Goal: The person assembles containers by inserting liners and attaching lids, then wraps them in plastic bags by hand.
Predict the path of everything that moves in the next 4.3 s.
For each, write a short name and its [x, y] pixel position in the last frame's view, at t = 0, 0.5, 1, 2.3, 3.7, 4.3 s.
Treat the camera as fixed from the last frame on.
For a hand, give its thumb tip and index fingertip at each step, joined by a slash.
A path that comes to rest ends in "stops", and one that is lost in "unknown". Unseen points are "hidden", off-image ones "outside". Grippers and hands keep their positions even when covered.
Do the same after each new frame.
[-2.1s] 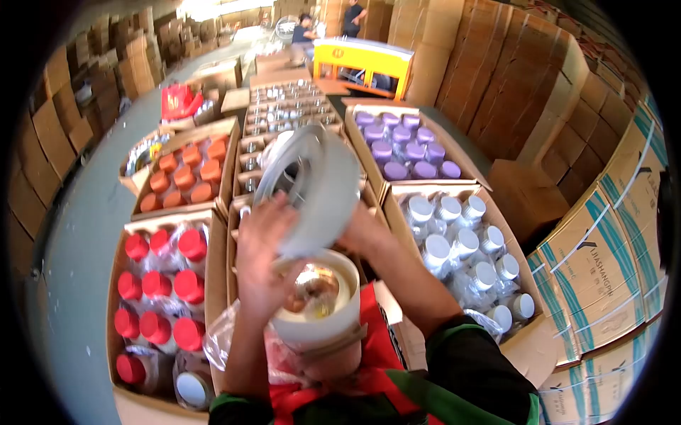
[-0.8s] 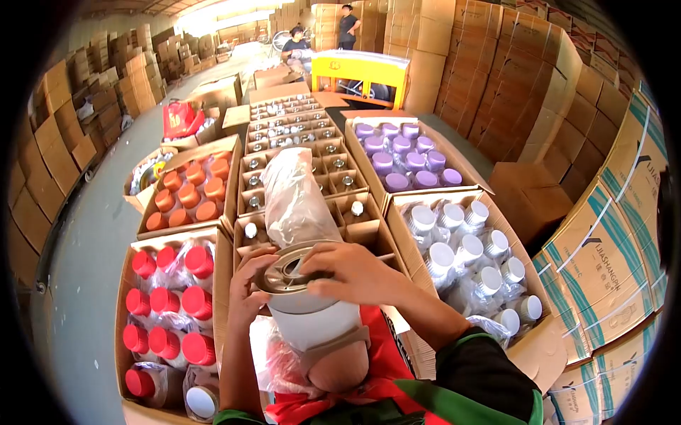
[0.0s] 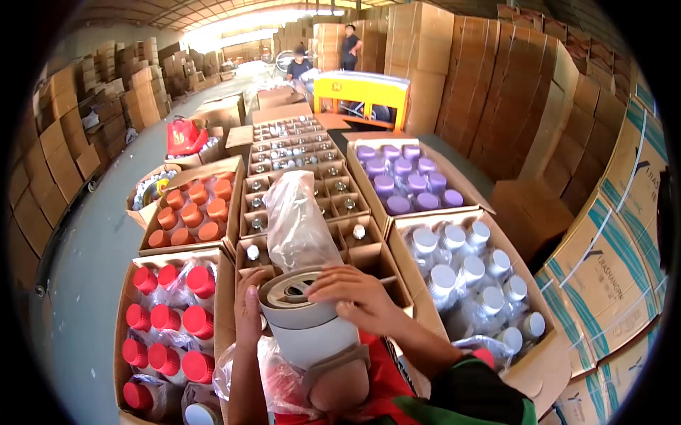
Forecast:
white thermos jug: [320, 346] [323, 351] [324, 351] [343, 395] [326, 377] [329, 369]
round gray thermos base cap: [299, 295] [307, 295] [314, 300] [319, 361] [301, 329] [317, 315]
clear plastic bag: [271, 377] [271, 377] [271, 377] [271, 377] [271, 377] [274, 401]
left hand: [246, 286]/[261, 270] [258, 302]/[263, 279] [321, 352]/[304, 292] [284, 294]/[304, 287] [284, 297]/[299, 292] [264, 380]/[268, 381]
right hand: [336, 309]/[314, 299] [356, 310]/[309, 304] [342, 249]/[313, 261] [332, 365]/[314, 356] [302, 333]/[313, 314] [318, 316]/[330, 302]

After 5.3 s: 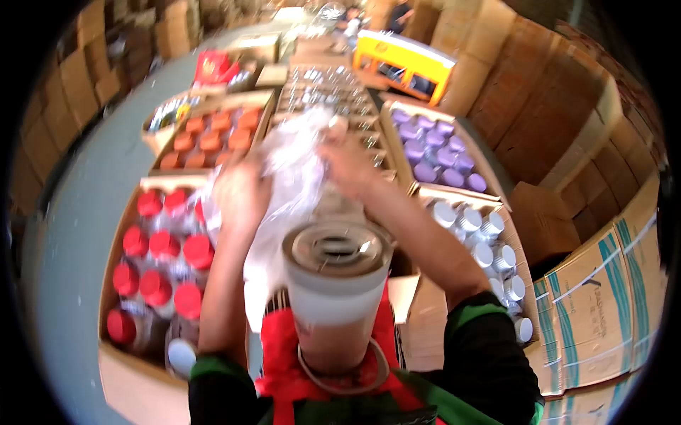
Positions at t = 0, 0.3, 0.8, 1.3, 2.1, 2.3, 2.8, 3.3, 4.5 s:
white thermos jug: [335, 308] [335, 308] [335, 308] [336, 306] [336, 302] [331, 300] [318, 318] [324, 308] [283, 323]
round gray thermos base cap: [336, 252] [336, 252] [336, 252] [338, 251] [338, 249] [335, 233] [312, 264] [315, 246] hidden
clear plastic bag: [279, 186] [293, 201] [335, 254] [339, 266] [332, 266] [333, 265] [327, 282] [329, 276] [266, 296]
left hand: [263, 174]/[260, 152] [216, 192]/[234, 185] [277, 308]/[284, 313] [352, 364]/[353, 356] [352, 346]/[357, 334] [314, 376]/[322, 366] [302, 351]/[286, 311] [299, 338]/[292, 308] [228, 323]/[266, 307]
right hand: [312, 144]/[307, 138] [350, 197]/[350, 185] [381, 269]/[373, 266] [348, 291]/[336, 284] [336, 280]/[324, 267] [338, 265]/[326, 250] [351, 330]/[352, 296] [351, 341]/[346, 306] [332, 333]/[315, 317]

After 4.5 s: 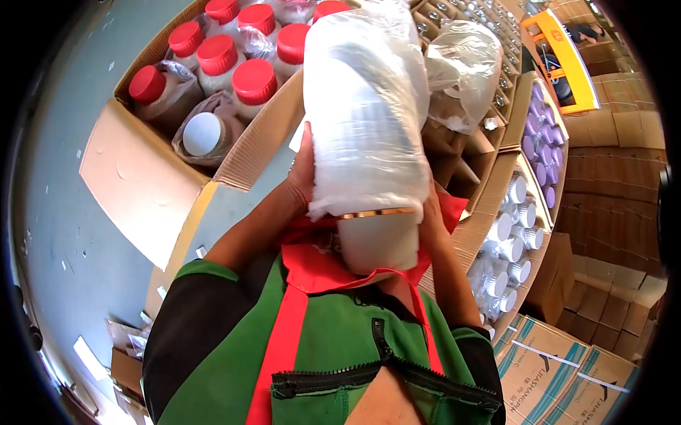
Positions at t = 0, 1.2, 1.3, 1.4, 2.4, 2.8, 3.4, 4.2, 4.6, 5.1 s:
white thermos jug: [369, 154] [191, 84] [172, 103] stops
clear plastic bag: [365, 117] [186, 75] [184, 89] [183, 90] [174, 98] stops
left hand: [304, 114]/[354, 128] [165, 86]/[158, 89] [168, 101]/[163, 110] [167, 94]/[164, 103] [273, 81]/[261, 57] unknown
right hand: [391, 201]/[388, 173] [328, 107]/[318, 104] [378, 144]/[374, 140] [389, 165]/[388, 159] [422, 192]/[432, 183] stops

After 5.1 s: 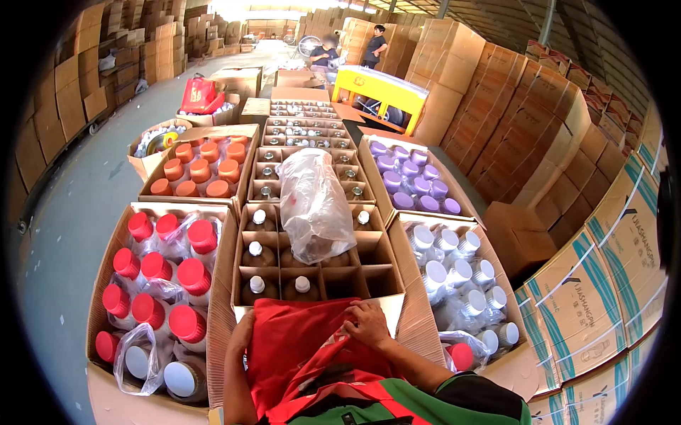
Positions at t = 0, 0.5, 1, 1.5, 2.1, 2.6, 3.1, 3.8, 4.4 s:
left hand: [252, 310]/[260, 312] [290, 299]/[289, 301] [293, 397]/[291, 396] outside outside outside [255, 346]/[242, 329] [268, 346]/[246, 327] [271, 337]/[263, 329]
right hand: [347, 322]/[349, 312] [307, 343]/[298, 339] [313, 381]/[316, 373] outside outside outside/[425, 410] [377, 310]/[379, 299] [334, 362]/[324, 355] [374, 316]/[377, 308]

